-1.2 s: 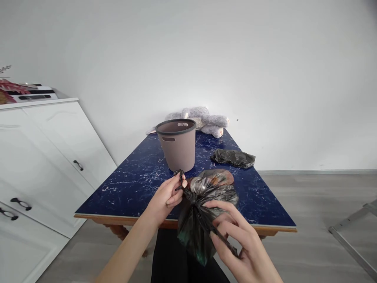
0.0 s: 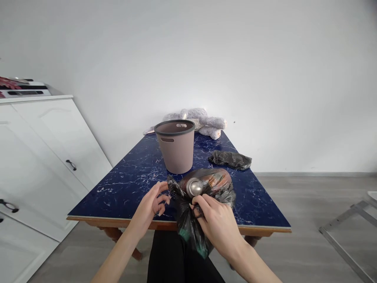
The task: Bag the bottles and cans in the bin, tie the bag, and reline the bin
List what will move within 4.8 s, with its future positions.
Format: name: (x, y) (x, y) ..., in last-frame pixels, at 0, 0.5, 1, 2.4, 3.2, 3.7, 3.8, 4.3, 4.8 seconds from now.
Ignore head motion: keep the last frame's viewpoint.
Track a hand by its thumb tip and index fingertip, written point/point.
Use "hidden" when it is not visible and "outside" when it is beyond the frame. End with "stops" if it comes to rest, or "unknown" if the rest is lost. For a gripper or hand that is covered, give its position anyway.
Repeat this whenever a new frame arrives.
black bag of bottles and cans: (201, 204) (223, 197) (225, 189) (238, 185) (238, 185) (238, 185) (238, 185) (238, 185) (234, 183)
left hand: (163, 183)/(170, 184) (164, 193)/(164, 195) (164, 194)/(164, 195) (163, 195)/(163, 196) (180, 138)/(176, 135) (177, 139)/(175, 136) (176, 139)/(175, 137) stops
right hand: (203, 210)/(195, 209) (223, 206)/(232, 200) (232, 197)/(231, 189) (257, 218)/(254, 208) (206, 209)/(204, 214) (205, 208)/(202, 214) (205, 209)/(202, 214) (219, 206)/(214, 204) (244, 183)/(246, 180)

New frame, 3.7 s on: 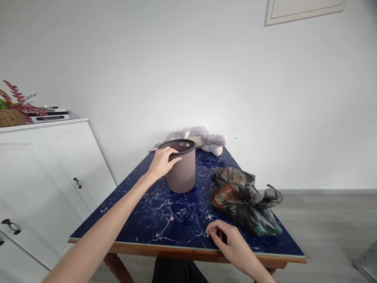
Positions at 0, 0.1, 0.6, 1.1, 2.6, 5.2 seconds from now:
mauve plastic waste bin: (180, 167) (181, 167) (180, 168) (178, 168) (168, 167) (168, 167)
empty black bin liner: (236, 174) (236, 174) (236, 174) (236, 174) (245, 171) (184, 206)
left hand: (181, 157)/(179, 155) (180, 158)/(179, 155) (180, 159)/(178, 156) (179, 158)/(177, 156) (165, 216)/(165, 218) (161, 211)/(167, 221)
right hand: (210, 230)/(207, 236) (210, 230)/(207, 236) (223, 228)/(219, 226) (248, 202)/(251, 199) (253, 163)/(260, 169) (199, 175)/(206, 185)

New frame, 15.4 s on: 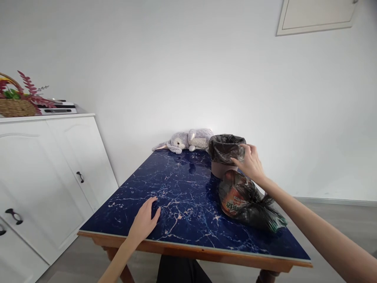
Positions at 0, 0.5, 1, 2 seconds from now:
black bag of bottles and cans: (248, 204) (246, 202) (214, 204) (207, 203)
left hand: (159, 207)/(157, 199) (160, 207)/(160, 202) (172, 215)/(175, 211) (175, 205)/(173, 199)
right hand: (232, 156)/(239, 145) (251, 204)/(248, 185) (230, 203)/(223, 197) (229, 201)/(225, 194)

